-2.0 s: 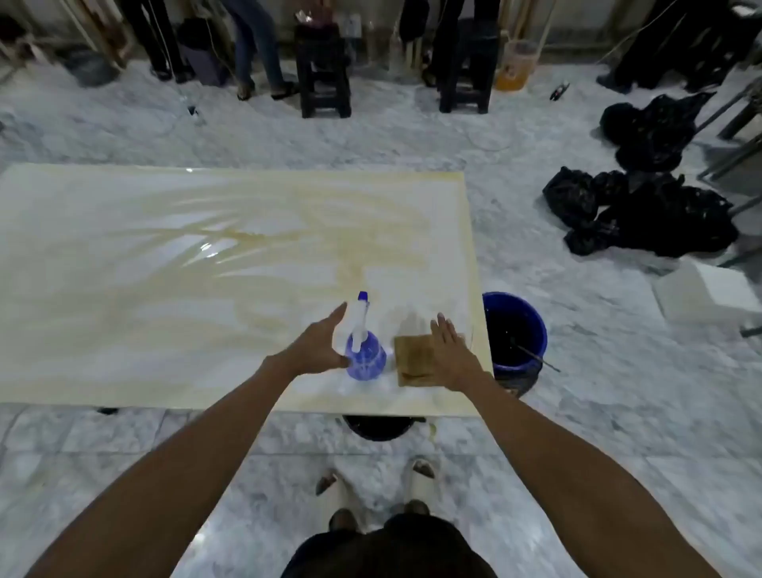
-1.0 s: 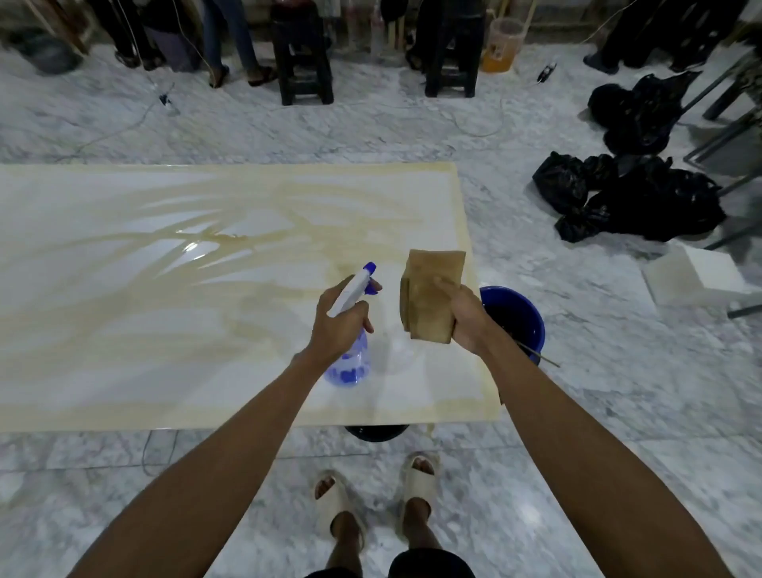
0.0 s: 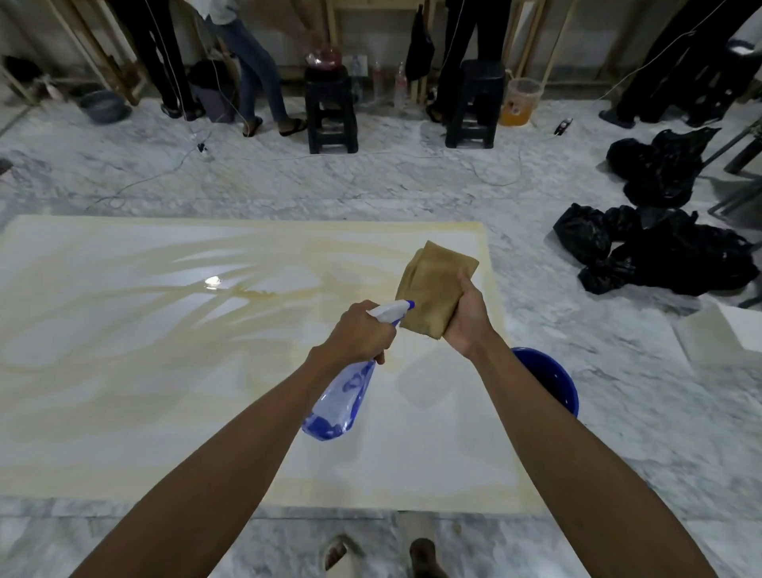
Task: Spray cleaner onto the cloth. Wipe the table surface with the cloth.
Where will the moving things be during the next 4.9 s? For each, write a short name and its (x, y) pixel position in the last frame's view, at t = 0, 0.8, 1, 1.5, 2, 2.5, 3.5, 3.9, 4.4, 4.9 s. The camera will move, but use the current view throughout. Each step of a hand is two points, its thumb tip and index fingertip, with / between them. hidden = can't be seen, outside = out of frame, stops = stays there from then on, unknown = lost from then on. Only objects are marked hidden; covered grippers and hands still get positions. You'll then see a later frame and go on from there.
blue and white spray bottle: (348, 384) (365, 326) (358, 351) (345, 423) (335, 358) (287, 474) (275, 355) (236, 443) (225, 365) (229, 348)
folded tan cloth: (436, 288) (432, 267) (432, 315) (431, 393) (403, 253) (388, 424) (375, 267) (345, 401) (336, 295) (336, 269)
left hand: (393, 332)/(398, 337) (377, 286)/(384, 286) (372, 311)/(381, 311) (369, 360)/(374, 371) (345, 314)/(354, 312) (318, 401)/(321, 418) (295, 311)/(302, 315) (265, 391)/(274, 393) (250, 310)/(257, 320) (246, 306)/(253, 307)
right hand: (461, 269)/(428, 274) (418, 281)/(416, 261) (418, 337)/(415, 317) (436, 367)/(423, 377) (387, 262)/(392, 245) (370, 450)/(369, 414) (360, 274)/(365, 257) (325, 418)/(327, 395) (337, 269)/(336, 284) (321, 277)/(331, 262)

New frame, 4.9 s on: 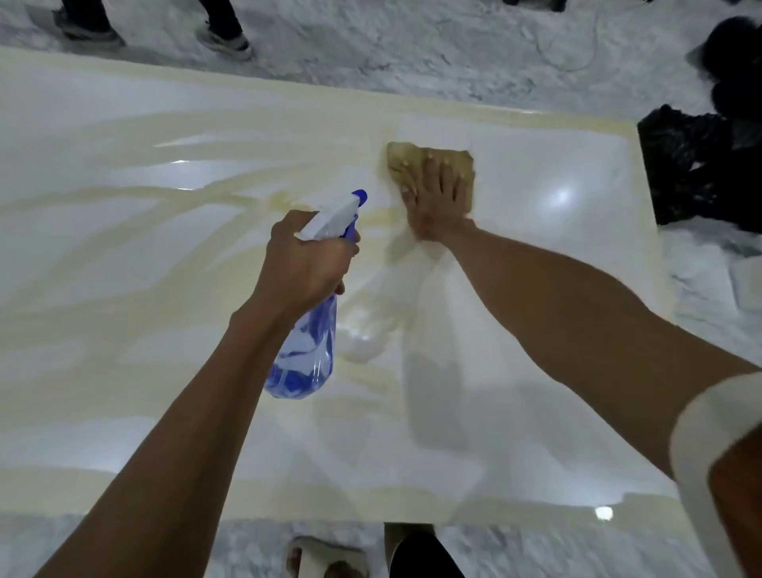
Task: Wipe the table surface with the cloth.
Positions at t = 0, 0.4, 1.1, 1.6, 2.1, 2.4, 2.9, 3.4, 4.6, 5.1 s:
blue and white spray bottle: (312, 318) (246, 520) (231, 251) (180, 350) (104, 481) (120, 270) (92, 347) outside outside (30, 251)
folded tan cloth: (431, 179) (402, 413) (384, 108) (361, 295) (354, 416) (342, 95) (317, 252) (246, 436) (122, 335) (276, 77)
left hand: (342, 249)/(350, 248) (296, 427)/(308, 415) (254, 174)/(271, 181) (217, 273)/(238, 273) (150, 395)/(189, 378) (154, 173)/(172, 186) (125, 270)/(150, 274) (19, 514)/(56, 520) outside (50, 161)/(90, 173)
right hand: (407, 191)/(419, 166) (376, 447)/(377, 400) (370, 109)/(385, 103) (336, 316)/(339, 282) (342, 380)/(338, 372) (338, 95)/(344, 102) (291, 275)/(294, 242) (241, 447)/(241, 439) (177, 313)/(126, 289) (272, 83)/(282, 77)

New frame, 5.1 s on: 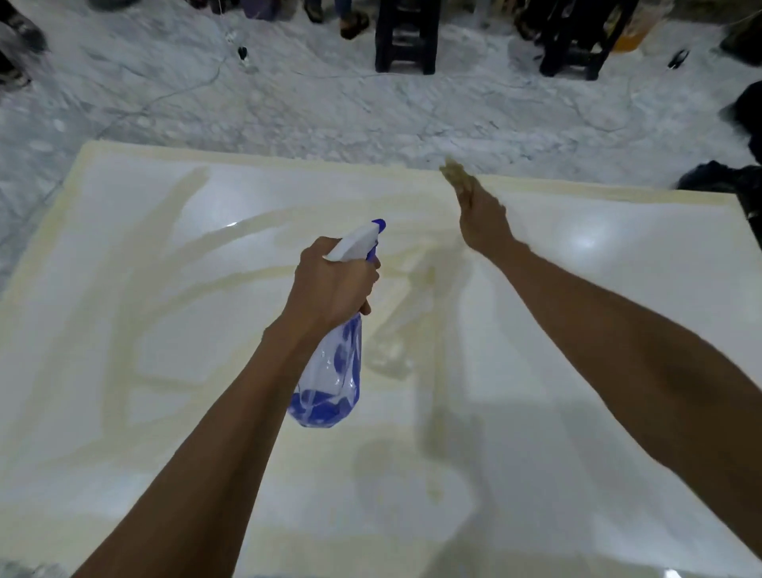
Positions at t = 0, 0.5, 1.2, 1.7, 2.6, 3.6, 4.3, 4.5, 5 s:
blue and white spray bottle: (335, 342) (302, 391) (218, 577) (248, 334) outside (136, 463) (86, 432) (130, 343) (12, 485)
folded tan cloth: (456, 179) (432, 277) (451, 455) (387, 197) (354, 465) (337, 346) (328, 292) (303, 174) (280, 363)
left hand: (365, 273)/(370, 276) (338, 324)/(347, 325) (261, 493)/(284, 482) (274, 264)/(291, 266) (188, 529)/(219, 513) (164, 395)/(192, 384) (125, 340)/(155, 342) (156, 270)/(173, 276) (45, 406)/(79, 406)
right hand: (459, 186)/(454, 177) (409, 294)/(413, 267) (466, 423)/(447, 435) (373, 205)/(385, 193) (358, 472)/(352, 464) (308, 370)/(314, 336) (304, 257)/(313, 262) (296, 177)/(304, 174) (249, 396)/(264, 363)

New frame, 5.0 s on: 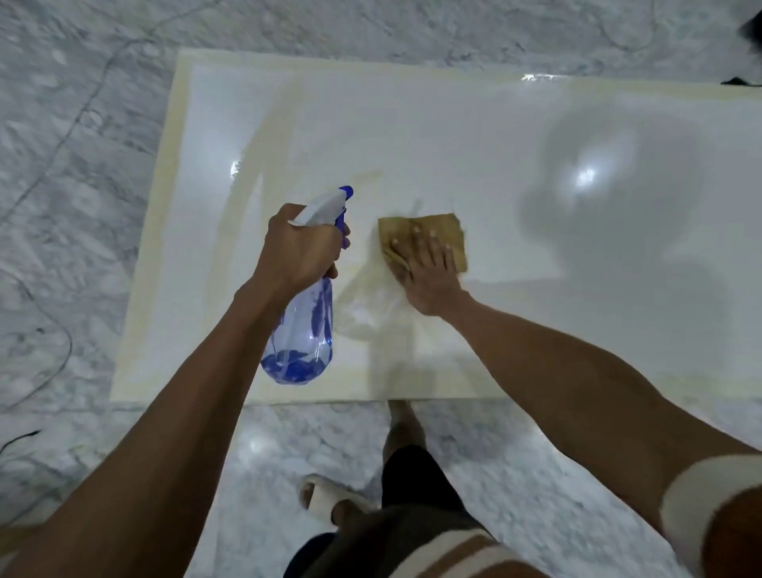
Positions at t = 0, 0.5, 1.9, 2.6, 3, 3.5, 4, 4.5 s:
blue and white spray bottle: (306, 301) (299, 331) (171, 525) (107, 568) (127, 421) (183, 179) (156, 266) (135, 352)
folded tan cloth: (421, 243) (430, 273) (352, 363) (276, 321) (280, 262) (354, 76) (334, 215) (301, 306)
left hand: (327, 237)/(341, 244) (333, 259)/(343, 267) (211, 425)/(235, 431) (151, 455)/(177, 457) (164, 327)/(175, 343) (198, 121)/(212, 128) (186, 208)/(197, 210) (164, 289)/(193, 280)
right hand: (400, 271)/(401, 248) (423, 248)/(413, 252) (357, 329)/(338, 341) (326, 292)/(276, 280) (305, 220)/(275, 229) (328, 76)/(343, 79) (310, 235)/(315, 216) (307, 308)/(312, 310)

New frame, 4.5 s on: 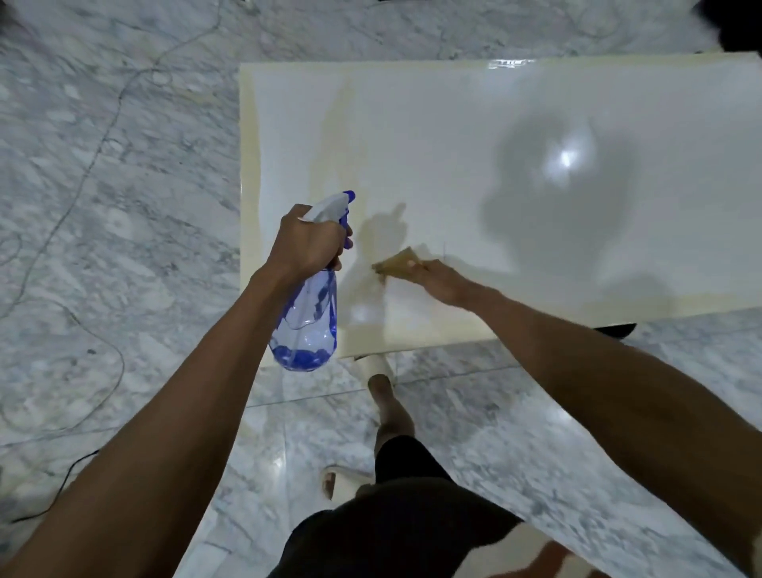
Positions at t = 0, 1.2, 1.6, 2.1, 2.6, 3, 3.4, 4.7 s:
blue and white spray bottle: (311, 294) (263, 244) (252, 305) (229, 170) (210, 224) (190, 319) (153, 206) (107, 345)
folded tan cloth: (399, 265) (369, 215) (359, 277) (326, 63) (335, 187) (337, 308) (325, 147) (296, 262)
left hand: (332, 239)/(350, 232) (273, 190)/(289, 192) (273, 244)/(288, 244) (239, 120)/(251, 117) (221, 173)/(235, 167) (209, 242)/(225, 257) (166, 137)/(187, 129) (139, 265)/(159, 277)
right hand: (409, 263)/(405, 270) (352, 239)/(350, 227) (361, 277)/(363, 290) (321, 67)/(319, 62) (315, 206)/(313, 184) (317, 315)/(327, 301) (317, 111)/(315, 137) (302, 219)/(289, 237)

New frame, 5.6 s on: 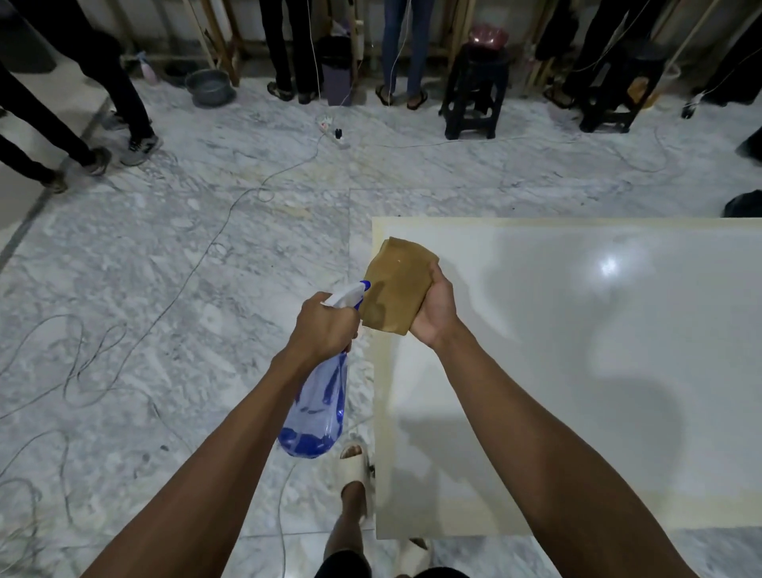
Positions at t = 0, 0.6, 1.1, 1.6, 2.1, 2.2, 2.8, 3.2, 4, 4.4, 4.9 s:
blue and white spray bottle: (321, 381) (310, 279) (312, 303) (324, 355) (332, 507) (325, 542) outside outside (275, 396) (279, 284) (286, 299)
folded tan cloth: (396, 285) (399, 192) (391, 222) (390, 260) (398, 361) (398, 386) outside (356, 565) (359, 311) (389, 183) (385, 225)
left hand: (352, 314)/(353, 326) (326, 242)/(333, 245) (324, 271)/(334, 272) (336, 312)/(345, 315) (344, 448)/(353, 444) (339, 477)/(351, 476) outside outside (301, 320)/(305, 336) (299, 243)/(304, 248) (304, 261)/(309, 271)
right hand: (433, 261)/(395, 264) (384, 192)/(389, 186) (374, 228)/(375, 216) (371, 275)/(371, 261) (377, 387)/(371, 365) (376, 413)/(374, 386) outside/(371, 576) (413, 551)/(365, 521) (376, 281)/(355, 293) (387, 185)/(384, 180) (361, 230)/(371, 227)

